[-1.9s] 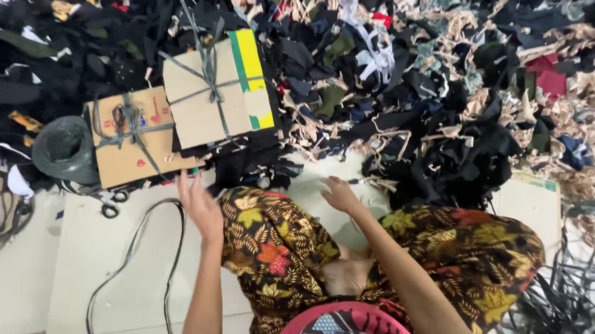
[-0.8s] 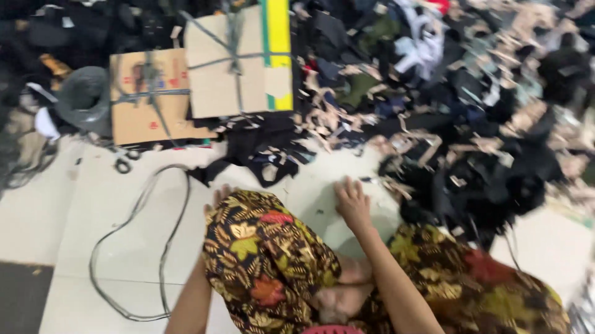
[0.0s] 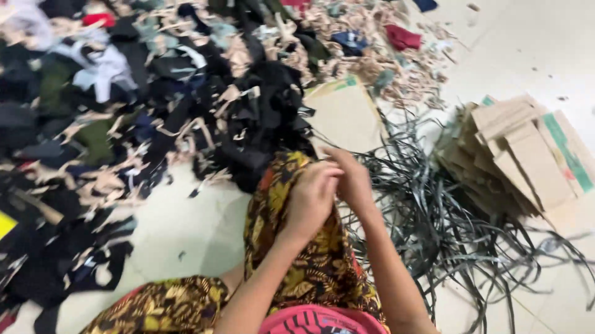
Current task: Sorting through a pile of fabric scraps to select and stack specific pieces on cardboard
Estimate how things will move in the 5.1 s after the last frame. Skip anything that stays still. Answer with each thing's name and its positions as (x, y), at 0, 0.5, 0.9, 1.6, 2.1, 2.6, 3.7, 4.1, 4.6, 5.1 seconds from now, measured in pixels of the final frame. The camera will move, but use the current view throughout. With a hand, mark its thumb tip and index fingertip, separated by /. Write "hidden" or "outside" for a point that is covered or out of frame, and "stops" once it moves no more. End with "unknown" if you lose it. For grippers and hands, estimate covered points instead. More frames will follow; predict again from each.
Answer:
grey plastic strap: hidden hidden (370, 172) (268, 186) (235, 176) (164, 169) (130, 178) (143, 183) (153, 191) (153, 191)
grey plastic strap: hidden hidden (376, 180) (225, 208) (202, 290) (179, 298) (143, 257) (130, 244) (139, 290) outside
left hand: (336, 176)/(344, 171) (343, 199)/(344, 208) (365, 156)/(370, 149) (296, 120)/(296, 113) (154, 241)/(150, 227) (207, 269)/(200, 249) (202, 258)/(213, 261) (191, 253)/(198, 258) (215, 253)/(225, 260) (218, 265)/(210, 245)
right hand: (329, 167)/(323, 146) (338, 208)/(340, 198) (374, 178)/(363, 177) (270, 231)/(267, 241) (321, 92)/(311, 85) outside (28, 75)/(53, 85) (41, 132)/(49, 147) (228, 227)/(231, 229) (118, 73)/(122, 80)

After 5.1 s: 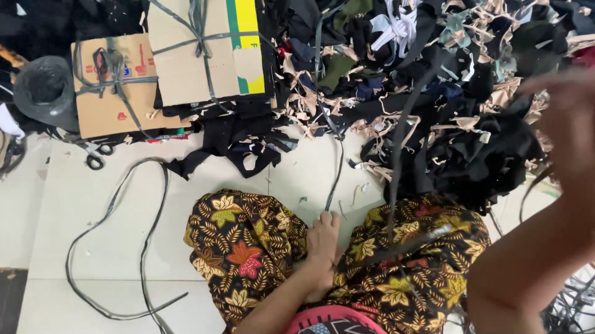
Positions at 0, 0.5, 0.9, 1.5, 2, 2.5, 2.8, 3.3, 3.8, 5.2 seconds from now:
plain cardboard square: (521, 206) (521, 206) (521, 206) (521, 206) (521, 206) (521, 206) (521, 206) (521, 206) (521, 206) (525, 222)
grey plastic strap: (398, 158) (332, 135) (357, 155) (326, 151) (335, 156) (334, 148) stops
left hand: (323, 233)/(331, 213) (341, 229)/(345, 222) (204, 154)/(213, 143) (175, 150)/(191, 160) (321, 164)/(327, 172) (333, 206)/(338, 189) (332, 162)/(334, 152) (326, 163)/(340, 150) (519, 234)/(519, 225) (488, 253)/(491, 238)
right hand: (567, 90)/(533, 87) (368, 143)/(352, 134) (497, 150)/(488, 147) (459, 136)/(475, 144) (434, 138)/(448, 131) (331, 169)/(332, 163) (327, 170)/(330, 167) (333, 169)/(331, 163) (515, 228)/(512, 218) (553, 258)/(574, 268)

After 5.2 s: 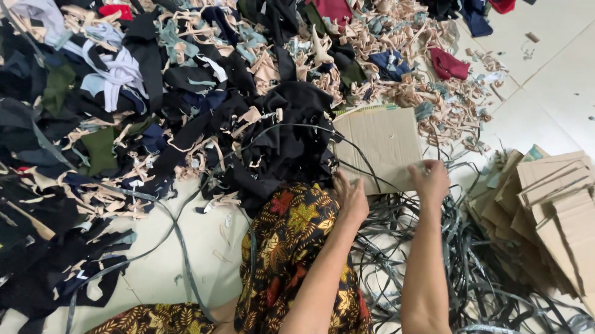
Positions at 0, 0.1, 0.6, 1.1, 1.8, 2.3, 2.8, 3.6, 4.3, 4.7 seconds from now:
plain cardboard square: (377, 150) (385, 147) (423, 151) (364, 150) (158, 231) (145, 242) (166, 233) (169, 236) stops
navy fabric strip: hidden hidden hidden hidden hidden hidden hidden hidden (155, 99) (113, 38)
left hand: (365, 199)/(359, 185) (363, 197)/(360, 181) (380, 179)/(379, 168) (314, 171)/(313, 150) (127, 257)/(123, 254) (155, 253)/(133, 238) (168, 249)/(155, 231) (178, 247)/(164, 223) (168, 239)/(167, 225) (180, 236)/(168, 221)
right hand: (408, 168)/(426, 164) (422, 162)/(440, 157) (453, 168)/(457, 156) (399, 199)/(403, 194) (269, 229)/(265, 216) (218, 234)/(206, 225) (202, 232)/(186, 219) (195, 236)/(175, 218) (171, 115)/(166, 111) outside

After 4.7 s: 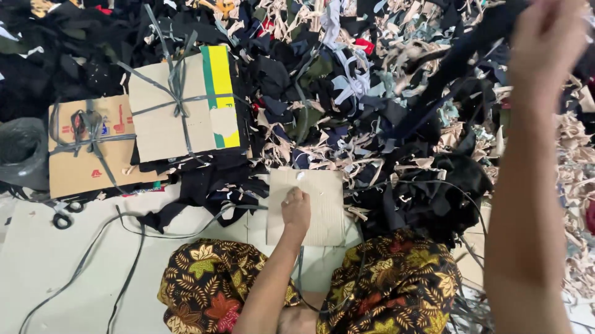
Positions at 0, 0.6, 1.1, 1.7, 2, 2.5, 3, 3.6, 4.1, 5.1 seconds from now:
navy fabric strip: (451, 70) (404, 167) (481, 114) (480, 131) stops
lavender fabric scrap bunch: (352, 84) (352, 84) (352, 84) (352, 84) (355, 81) (396, 67) (387, 63) stops
black fabric piece: hidden hidden hidden hidden hidden hidden hidden (316, 112) (320, 109) (311, 204)
left hand: (302, 210)/(301, 194) (334, 152)/(353, 160) (348, 182)/(343, 173) (317, 170)/(314, 163) (316, 168)/(314, 159) (316, 134)/(304, 115) (325, 146)/(315, 128) (321, 132)/(310, 128) (327, 124)/(312, 127) (310, 170)/(313, 173)
right hand: (544, 2)/(538, 15) (347, 177)/(344, 166) (520, 103)/(509, 86) (312, 125)/(310, 116) (338, 109)/(341, 88) (405, 130)/(417, 121) (392, 110)/(407, 85) (345, 138)/(342, 118) (345, 72)/(346, 65) (338, 177)/(322, 178)

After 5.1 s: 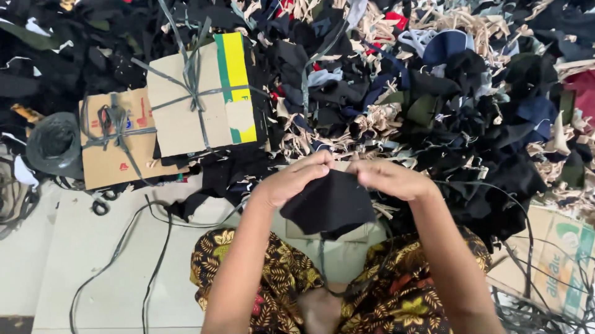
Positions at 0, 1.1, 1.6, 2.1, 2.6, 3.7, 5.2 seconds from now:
black fabric piece: (330, 204) (379, 170) (333, 175) (327, 177) stops
black fabric piece: hidden hidden (334, 95) (334, 95) (334, 95) (334, 95) (364, 75)
left hand: (329, 169)/(332, 172) (319, 195)/(319, 189) (298, 165)/(295, 160) (301, 169)/(296, 157) (291, 170)/(267, 154) (288, 168)/(277, 154) (338, 85)/(337, 78)
right hand: (360, 175)/(343, 175) (403, 153)/(404, 150) (362, 180)/(367, 174) (359, 185)/(358, 171) (355, 190)/(348, 175) (356, 186)/(348, 174) (392, 78)/(400, 70)

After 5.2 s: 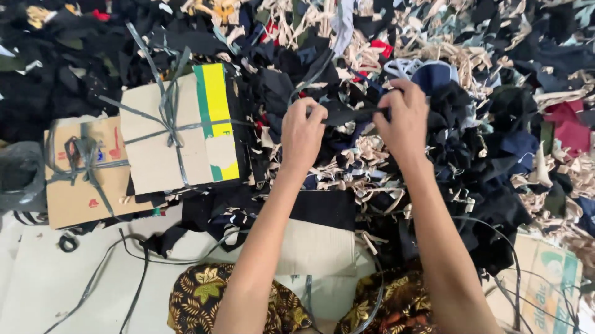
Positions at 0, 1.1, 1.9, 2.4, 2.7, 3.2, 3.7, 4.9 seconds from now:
black fabric piece: (349, 113) (314, 239) (310, 235) (315, 237) (314, 237) (313, 238) (307, 240) (307, 240)
left hand: (322, 123)/(322, 117) (282, 235)/(283, 226) (277, 221)/(276, 218) (283, 222)/(279, 222) (283, 222)/(279, 222) (283, 221)/(271, 212) (295, 227)/(286, 205) (291, 231)/(285, 215)
right hand: (377, 116)/(385, 110) (350, 257)/(346, 237) (338, 237)/(348, 230) (350, 237)/(357, 230) (349, 235)/(353, 230) (346, 239)/(358, 233) (316, 238)/(327, 214) (317, 239)/(327, 215)

